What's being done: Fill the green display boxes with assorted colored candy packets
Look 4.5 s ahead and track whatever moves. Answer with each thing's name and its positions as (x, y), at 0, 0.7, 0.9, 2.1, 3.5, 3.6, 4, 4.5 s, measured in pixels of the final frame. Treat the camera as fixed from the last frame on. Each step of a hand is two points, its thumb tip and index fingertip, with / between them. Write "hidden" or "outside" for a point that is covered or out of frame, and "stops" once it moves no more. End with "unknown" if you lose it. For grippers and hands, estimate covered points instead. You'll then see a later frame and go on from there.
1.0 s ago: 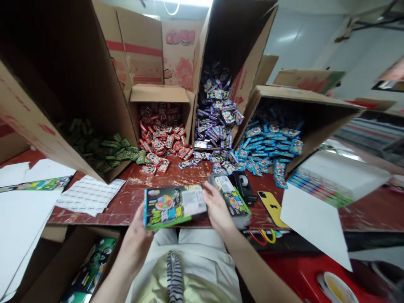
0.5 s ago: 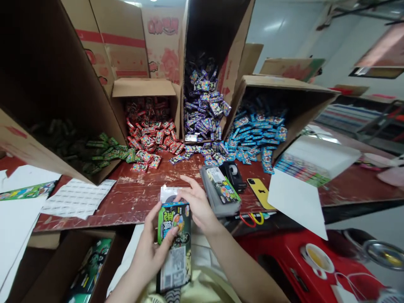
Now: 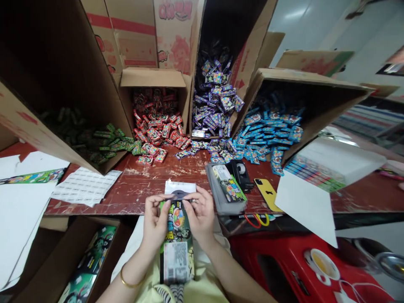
green and black display box: (177, 242) (181, 242) (183, 243) (180, 240) (305, 158) (324, 155) (321, 166) hidden
left hand: (169, 201)/(165, 196) (185, 198)/(181, 198) (187, 204)/(185, 204) (189, 208)/(180, 202) unknown
right hand: (189, 202)/(199, 187) (191, 202)/(196, 181) (194, 202)/(199, 185) (192, 194)/(195, 194) (307, 170)/(313, 170) (318, 167)/(324, 167) (316, 169)/(317, 160) (214, 168)/(215, 165)

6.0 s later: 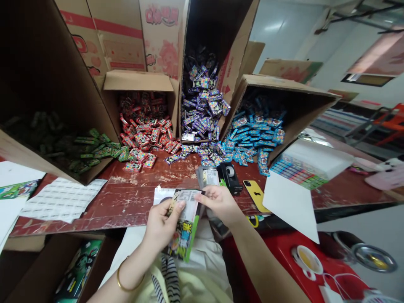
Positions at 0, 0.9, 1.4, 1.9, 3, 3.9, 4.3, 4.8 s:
green and black display box: (181, 223) (175, 214) (177, 215) (178, 216) (174, 237) (151, 224) (158, 238) (155, 244)
blue candy packet: hidden hidden hidden (251, 159) (186, 199) hidden hidden hidden
purple candy packet: (174, 158) (174, 158) (174, 158) (174, 158) (174, 158) (172, 161) (167, 174) (156, 196)
left hand: (182, 203)/(180, 213) (170, 196)/(164, 206) unknown
right hand: (194, 195)/(198, 199) (191, 204)/(180, 208) unknown

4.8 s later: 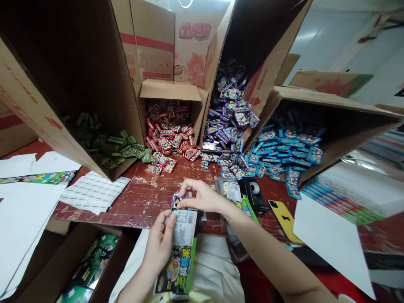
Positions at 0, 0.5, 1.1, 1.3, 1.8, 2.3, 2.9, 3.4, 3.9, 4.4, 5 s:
green and black display box: (178, 252) (164, 239) (165, 245) (162, 247) (154, 241) (150, 239) (174, 252) (175, 253) (171, 251) stops
red candy packet: (169, 166) (169, 166) (172, 196) (166, 197) hidden hidden hidden hidden hidden hidden hidden
green candy packet: hidden hidden hidden hidden (143, 154) (149, 165) (205, 181) (179, 198) (171, 205) (172, 209) (174, 209)
left hand: (174, 213)/(177, 210) (162, 212)/(155, 197) (169, 215)/(154, 203) (168, 216)/(153, 206) (155, 213)/(145, 212) (149, 209)/(140, 207) (179, 217)/(166, 207) (179, 220)/(165, 208) (176, 218)/(166, 199) (172, 218)/(165, 208) (175, 219)/(166, 208)
right hand: (179, 208)/(180, 199) (166, 163)/(172, 160) (159, 195)/(157, 195) (160, 204)/(156, 193) (135, 168)/(134, 163) (151, 170)/(154, 157) (207, 179)/(206, 176) (181, 199)/(176, 187) (181, 210)/(176, 203) (185, 216)/(187, 207) (186, 219)/(188, 209)

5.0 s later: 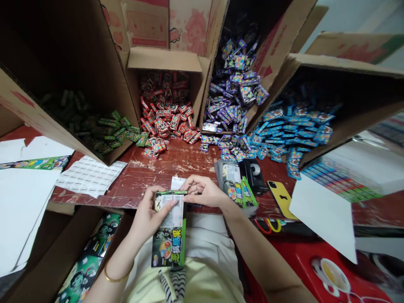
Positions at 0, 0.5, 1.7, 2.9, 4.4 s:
green and black display box: (169, 231) (169, 233) (167, 233) (177, 227) (187, 221)
left hand: (173, 202)/(163, 192) (165, 200)/(164, 196) (155, 192)/(159, 194) (184, 188)/(181, 191) (181, 230)/(179, 216)
right hand: (184, 202)/(186, 192) (178, 197)/(178, 197) (170, 193)/(170, 193) (192, 174)/(193, 175) (198, 188)/(199, 168)

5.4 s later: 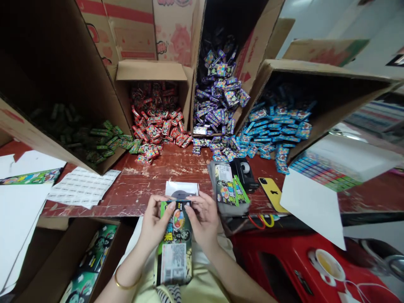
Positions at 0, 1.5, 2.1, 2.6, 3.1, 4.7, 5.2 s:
green and black display box: (175, 242) (174, 243) (174, 242) (175, 242) (175, 241) (344, 166) hidden
left hand: (172, 204)/(166, 202) (183, 208)/(175, 204) (173, 199)/(175, 204) (171, 196)/(174, 205) (183, 206)/(176, 202) unknown
right hand: (190, 207)/(198, 194) (184, 195)/(188, 191) (175, 201)/(182, 199) (180, 196)/(185, 198) (182, 196)/(184, 197) (344, 167)/(342, 161) (270, 166)/(263, 164)

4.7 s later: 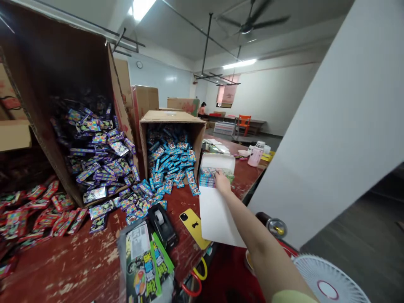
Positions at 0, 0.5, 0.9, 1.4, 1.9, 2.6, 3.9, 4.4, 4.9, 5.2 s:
green and black display box: (141, 265) (141, 265) (139, 264) (125, 278) outside outside outside outside outside hidden
blue candy packet: (193, 187) (193, 187) (193, 187) (193, 187) (193, 187) (193, 187) (193, 187) (192, 186) (179, 209) (129, 244)
right hand: (216, 176)/(214, 172) (167, 212)/(162, 211) (131, 269)/(126, 227) (117, 260)/(129, 251) outside outside outside (186, 194)/(192, 187) (179, 208)/(179, 215) (105, 278)/(119, 241)

